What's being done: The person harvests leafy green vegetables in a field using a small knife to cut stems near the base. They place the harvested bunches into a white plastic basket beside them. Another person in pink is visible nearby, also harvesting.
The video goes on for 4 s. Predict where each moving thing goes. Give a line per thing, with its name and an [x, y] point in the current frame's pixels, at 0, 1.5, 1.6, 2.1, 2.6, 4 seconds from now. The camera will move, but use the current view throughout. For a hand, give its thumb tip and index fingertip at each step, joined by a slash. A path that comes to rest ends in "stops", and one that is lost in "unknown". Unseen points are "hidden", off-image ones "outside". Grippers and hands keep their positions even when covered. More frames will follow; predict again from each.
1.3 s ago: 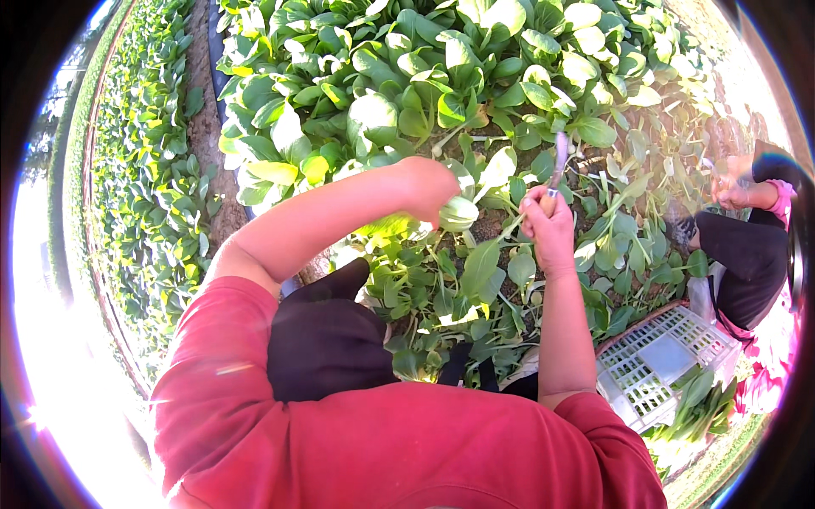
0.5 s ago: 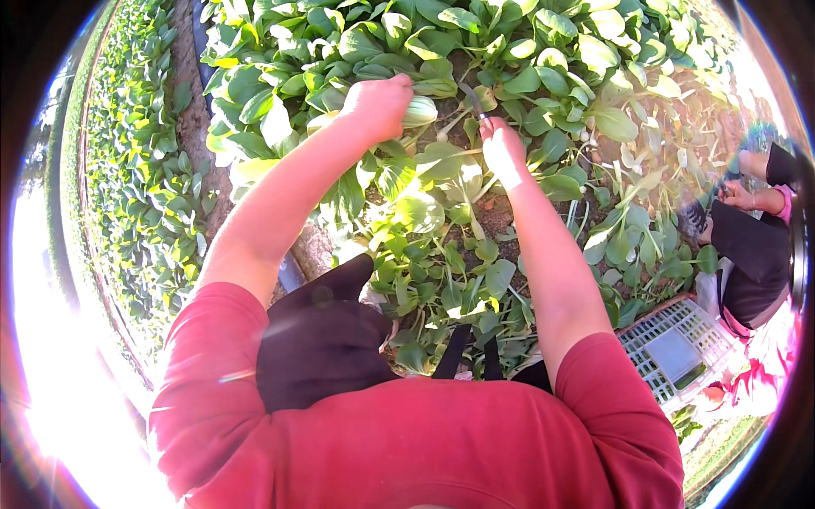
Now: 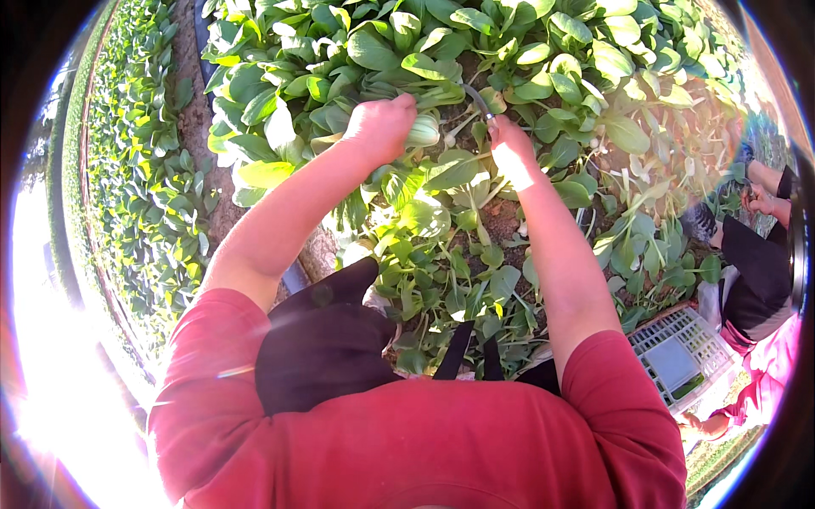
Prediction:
small curved harvesting knife: [484, 111] [559, 183] [545, 188] [501, 154] [463, 141] [565, 161]
bunch of bok choy: [407, 130] [457, 213] [457, 216] [457, 165] [399, 145] [381, 210]
left hand: [396, 146]/[407, 117] [474, 236]/[483, 200] [475, 237]/[487, 200] [438, 184]/[449, 152] [379, 159]/[385, 128] [399, 225]/[411, 180]
right hand: [490, 130]/[492, 128] [497, 216]/[515, 183] [496, 215]/[509, 190] [495, 174]/[495, 180] [460, 157]/[466, 160] [516, 207]/[527, 162]

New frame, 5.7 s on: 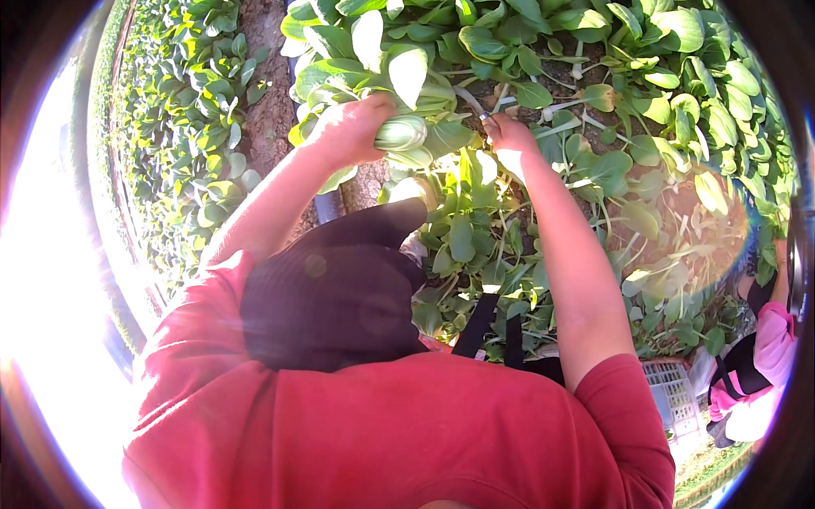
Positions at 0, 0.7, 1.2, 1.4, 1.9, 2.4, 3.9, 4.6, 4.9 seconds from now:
bunch of bok choy: [390, 130] [402, 121] [454, 153] [499, 158] [670, 227] [719, 438] [603, 464] [611, 453] hidden
left hand: [379, 148]/[394, 117] [386, 160]/[395, 122] [439, 202]/[465, 168] [481, 216]/[524, 200] [661, 317]/[733, 273] [713, 472]/[742, 432] [680, 313]/[687, 305] [584, 232]/[594, 214] [475, 193]/[482, 172]
right hand: [486, 125]/[492, 124] [475, 140]/[483, 135] [536, 138]/[516, 130] [594, 139]/[574, 122] unknown

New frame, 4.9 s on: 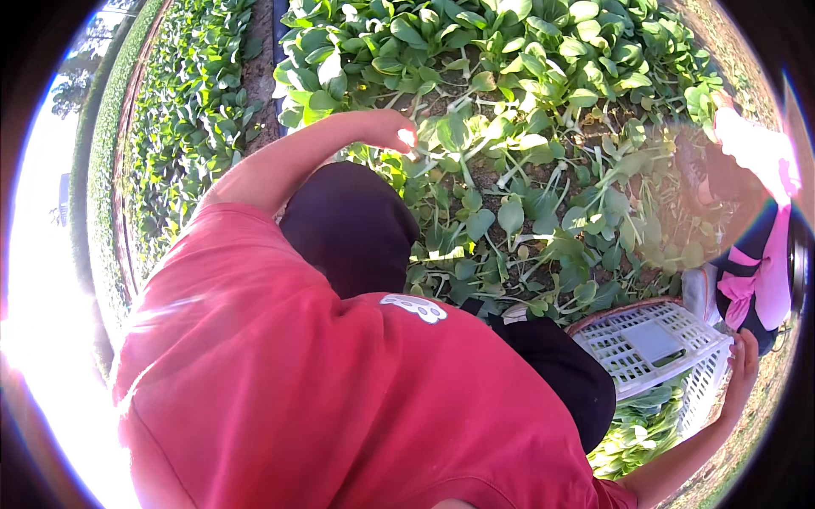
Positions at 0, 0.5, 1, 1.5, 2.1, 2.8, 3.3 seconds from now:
small curved harvesting knife: hidden [415, 145] [444, 137] [449, 78] [448, 84] [447, 86] [439, 99]
left hand: [405, 153]/[412, 144] [396, 147]/[405, 142] [428, 119]/[437, 114] [413, 84]/[412, 79] [403, 91]/[407, 82] [402, 100]/[405, 91] [404, 100]/[400, 90]
right hand: [743, 343]/[742, 333] [449, 155]/[449, 152] [451, 157]/[463, 150] [462, 101]/[471, 96] [461, 98]/[461, 100] [459, 101]/[460, 103] [445, 110]/[450, 113]

